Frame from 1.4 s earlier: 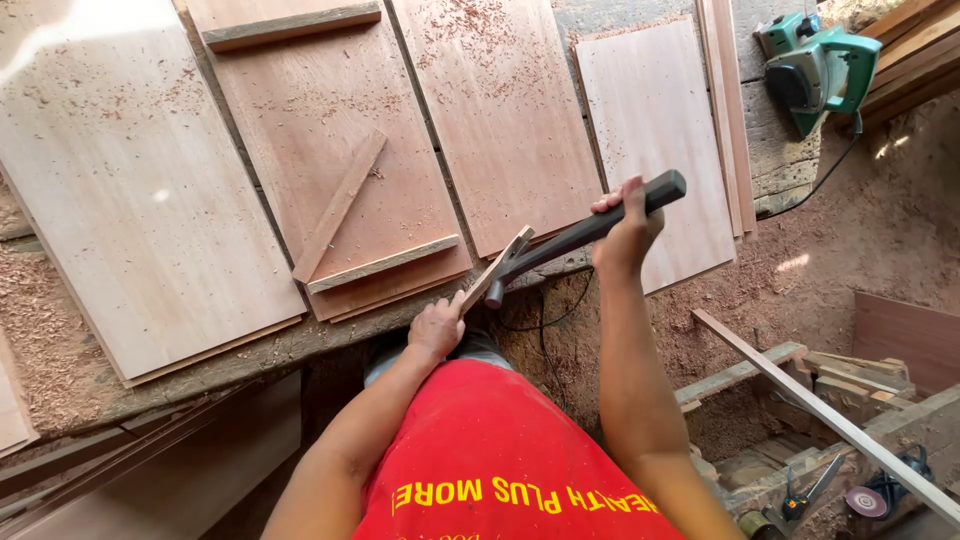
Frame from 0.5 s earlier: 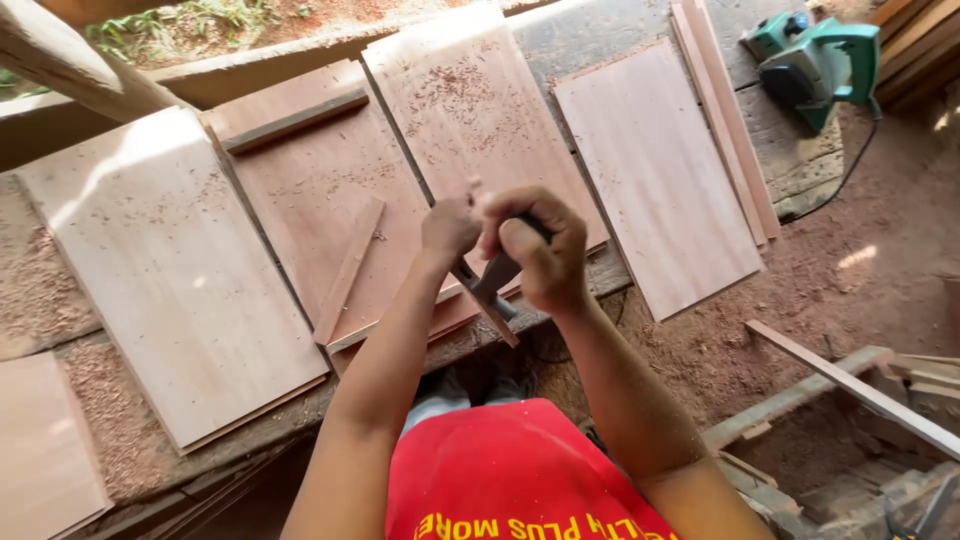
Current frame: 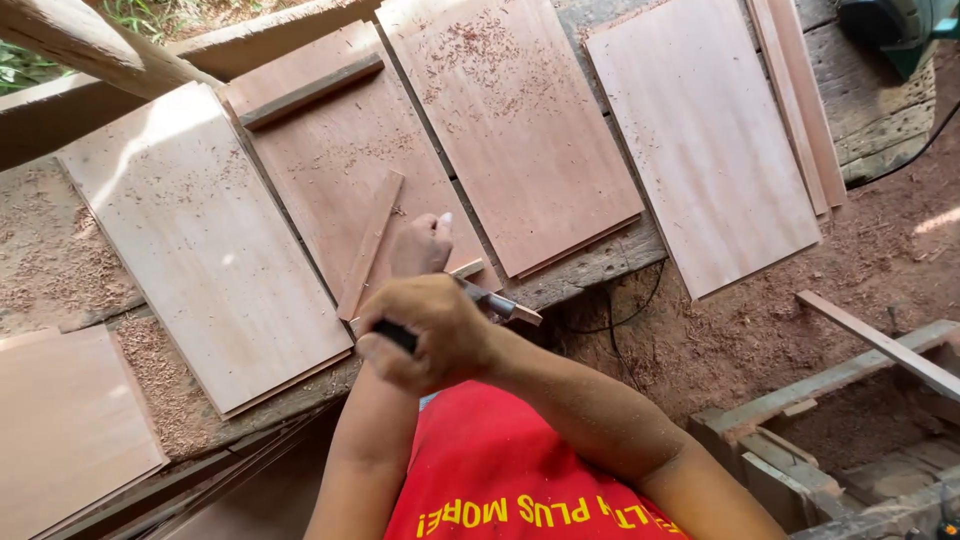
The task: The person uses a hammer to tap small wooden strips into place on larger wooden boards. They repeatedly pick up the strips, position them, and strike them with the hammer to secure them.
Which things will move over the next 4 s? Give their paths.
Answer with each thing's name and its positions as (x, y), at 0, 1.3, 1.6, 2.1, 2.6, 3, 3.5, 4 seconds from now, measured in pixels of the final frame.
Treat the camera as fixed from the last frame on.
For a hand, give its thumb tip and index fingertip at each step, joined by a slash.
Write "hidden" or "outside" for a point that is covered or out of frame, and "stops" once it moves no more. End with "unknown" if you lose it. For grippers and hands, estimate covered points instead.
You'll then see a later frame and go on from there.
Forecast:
black claw hammer: (468, 294) (671, 404) (701, 431) outside (655, 319) (589, 255) (591, 289) (591, 289)
short wooden strip: (483, 299) (424, 294) (427, 286) (421, 333) (416, 385) (407, 345) (500, 336) (481, 353)
left hand: (445, 215)/(439, 234) (383, 218)/(381, 230) (400, 224)/(392, 225) (575, 323)/(583, 318) (493, 351)/(484, 335) (431, 312)/(430, 302) (586, 309)/(588, 308) (643, 400)/(653, 376)
right hand: (369, 339)/(373, 329) (682, 493)/(663, 475) (760, 497)/(731, 471) outside (752, 309)/(737, 330) (667, 311)/(629, 305) (612, 363)/(614, 334) (650, 414)/(649, 404)

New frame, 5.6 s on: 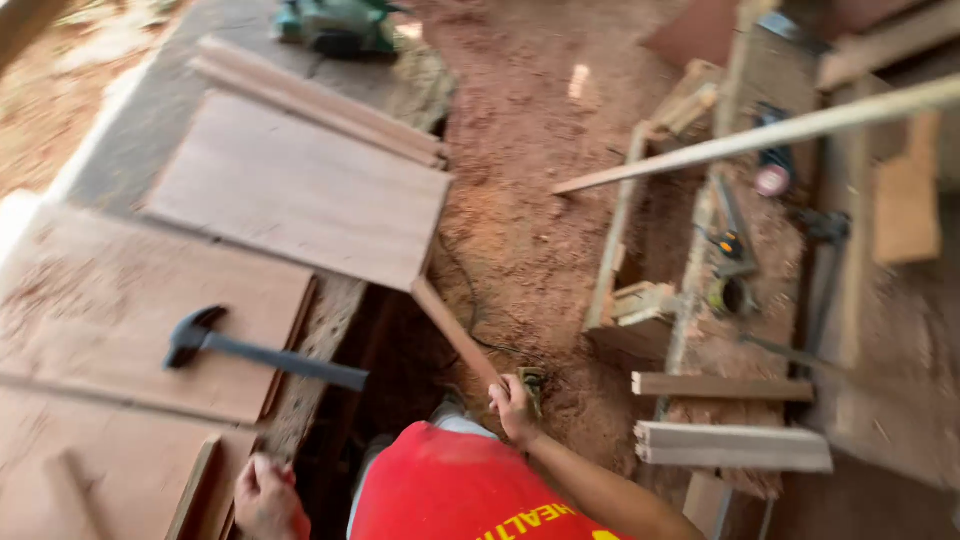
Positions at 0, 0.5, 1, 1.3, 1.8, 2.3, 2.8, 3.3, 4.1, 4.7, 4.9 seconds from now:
black claw hammer: (264, 355) (264, 355) (264, 355) (264, 355) (237, 393) (186, 418) (186, 419) (333, 413) (324, 415) (332, 414) (313, 427)
short wooden strip: (462, 342) (512, 245) (563, 144) (595, 82) stops
short wooden strip: (78, 503) (78, 503) (78, 503) (78, 503) (78, 503) (89, 511) (197, 470) (330, 402) (352, 404) stops
right hand: (488, 385)/(486, 383) (526, 408)/(521, 419) (640, 171)/(637, 176) (437, 318)/(432, 317) (361, 363)/(365, 348) (333, 380)/(344, 371) (364, 384)/(374, 375) (412, 371)/(413, 352) (383, 368)/(382, 345) (406, 368)/(399, 342) (405, 373)/(393, 343)

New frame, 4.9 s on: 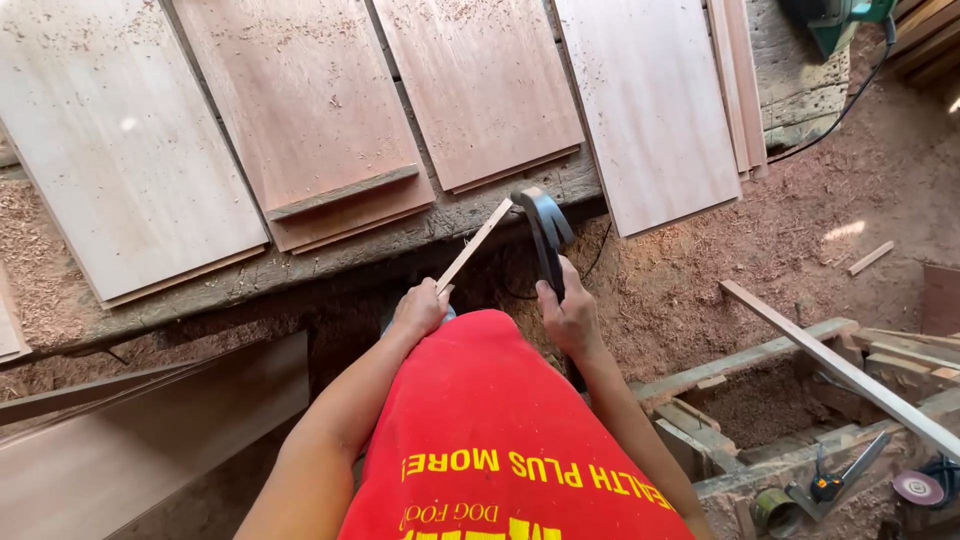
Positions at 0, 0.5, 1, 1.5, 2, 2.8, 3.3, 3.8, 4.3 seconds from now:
black claw hammer: (552, 270) (553, 274) (549, 268) (537, 273) (616, 284) (463, 151) (438, 108) (361, 46) outside
short wooden strip: (473, 247) (472, 248) (470, 236) (470, 243) (452, 216) (471, 224) (471, 233) (467, 223) (366, 75)
left hand: (451, 287)/(435, 293) (451, 285)/(437, 291) (449, 284)/(435, 292) (449, 286)/(435, 291) (434, 276)/(422, 258) (468, 282)/(458, 277) (472, 291)/(459, 281) (482, 272)/(483, 262) (442, 207)/(449, 192)
right hand: (543, 284)/(557, 254) (536, 284)/(547, 270) (528, 281)/(542, 261) (529, 282)/(539, 262) (630, 295)/(605, 270) (514, 103)/(522, 116) (482, 34)/(491, 65) (434, 19)/(447, 49) outside/(451, 31)

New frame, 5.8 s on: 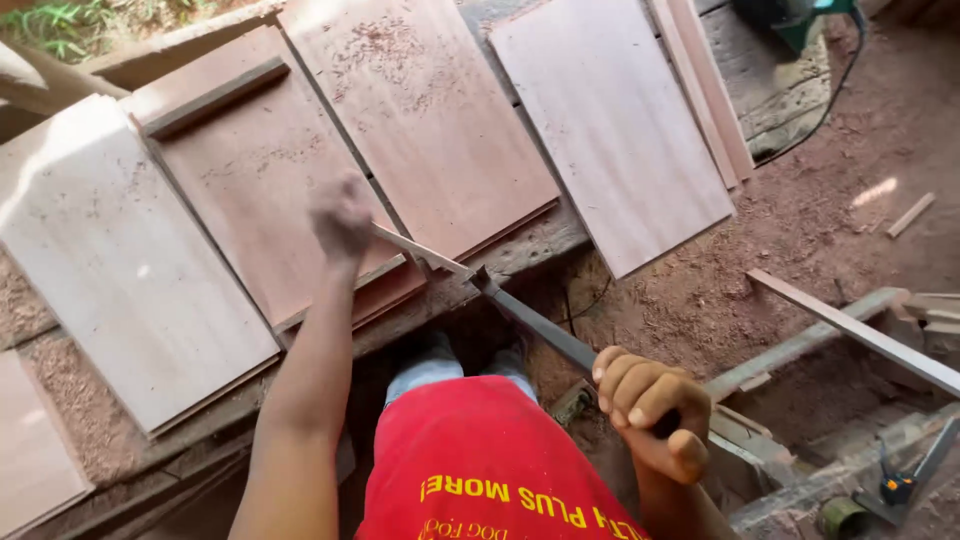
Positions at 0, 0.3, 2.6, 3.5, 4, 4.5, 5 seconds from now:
black claw hammer: (558, 339) (607, 403) (446, 238) (501, 254) (578, 358) (563, 371) (539, 356)
short wooden strip: (413, 247) (402, 256) hidden (381, 258) (408, 261) (472, 326) (477, 317)
left hand: (352, 200)/(357, 205) (481, 312)/(496, 293) (437, 376)/(438, 360) (391, 262)/(397, 249) (427, 245)/(429, 237) (482, 325)/(478, 314) (478, 315)/(479, 341)
right hand: (689, 440)/(643, 423) (699, 462)/(658, 447) (659, 396)/(658, 395) (499, 329)/(504, 322) (558, 416)/(571, 401) (555, 402)/(566, 385) (530, 380)/(537, 379)

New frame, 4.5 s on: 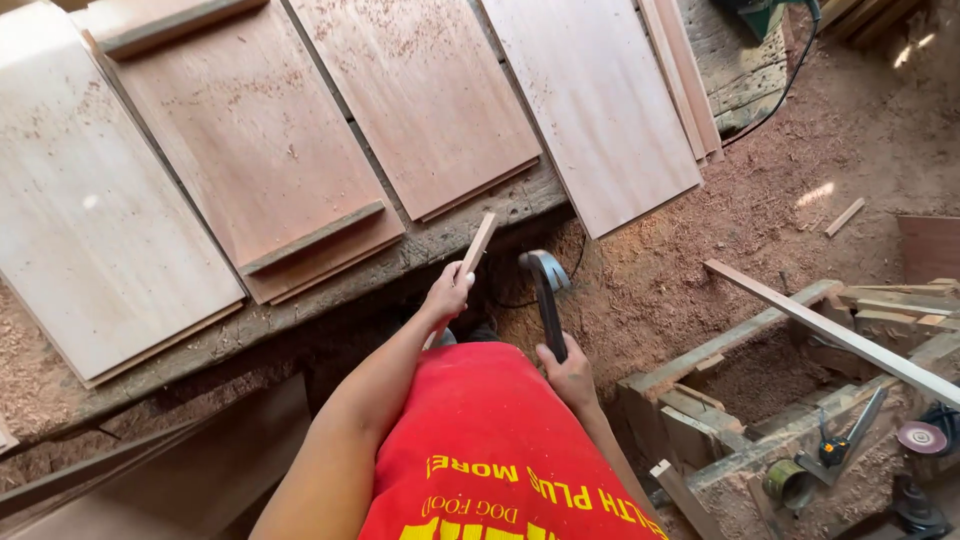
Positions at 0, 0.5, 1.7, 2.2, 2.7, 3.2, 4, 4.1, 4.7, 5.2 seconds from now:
black claw hammer: (550, 318) (528, 302) (519, 295) (534, 294) (539, 238) (522, 214) (463, 196) (460, 195) (432, 190) (403, 190)
short wooden strip: (463, 270) (469, 266) (467, 262) (468, 261) (414, 210) (423, 204) (446, 249) (447, 250) (447, 249) (352, 170)
left hand: (472, 275)/(467, 266) (467, 269)/(466, 296) (464, 270)/(464, 288) (464, 269)/(461, 291) (422, 213)/(407, 204) (436, 255)/(413, 233) (449, 303)/(446, 280) (449, 304)/(445, 281) (461, 301)/(448, 291) (422, 250)/(430, 242)
right hand: (541, 348)/(552, 334) (518, 324)/(525, 326) (509, 310)/(518, 310) (524, 317)/(531, 315) (573, 255)/(540, 240) (517, 189)/(526, 186) (467, 109)/(469, 130) (457, 104)/(460, 126) (413, 115)/(426, 130) (380, 165)/(387, 175)

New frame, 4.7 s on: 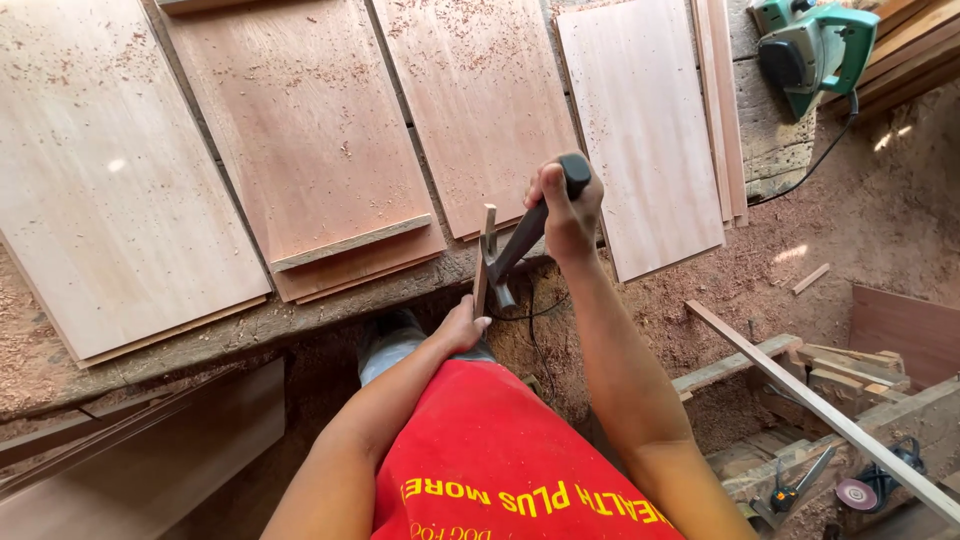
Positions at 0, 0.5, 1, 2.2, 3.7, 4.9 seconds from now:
black claw hammer: (526, 233) (534, 242) (528, 225) (938, 374) (729, 355) (593, 218)
short wooden strip: (483, 264) (490, 224) hidden (510, 229) (544, 249) (544, 249)
left hand: (490, 319)/(476, 305) (466, 268)/(474, 259) (470, 144)/(463, 144) (470, 135)/(465, 131) (494, 335)/(492, 324) (565, 339)/(562, 336)
right hand: (548, 169)/(542, 177) (526, 229)/(521, 233) (478, 231)/(481, 227) (835, 488)/(798, 465) (724, 303)/(731, 312) (558, 352)/(546, 344)

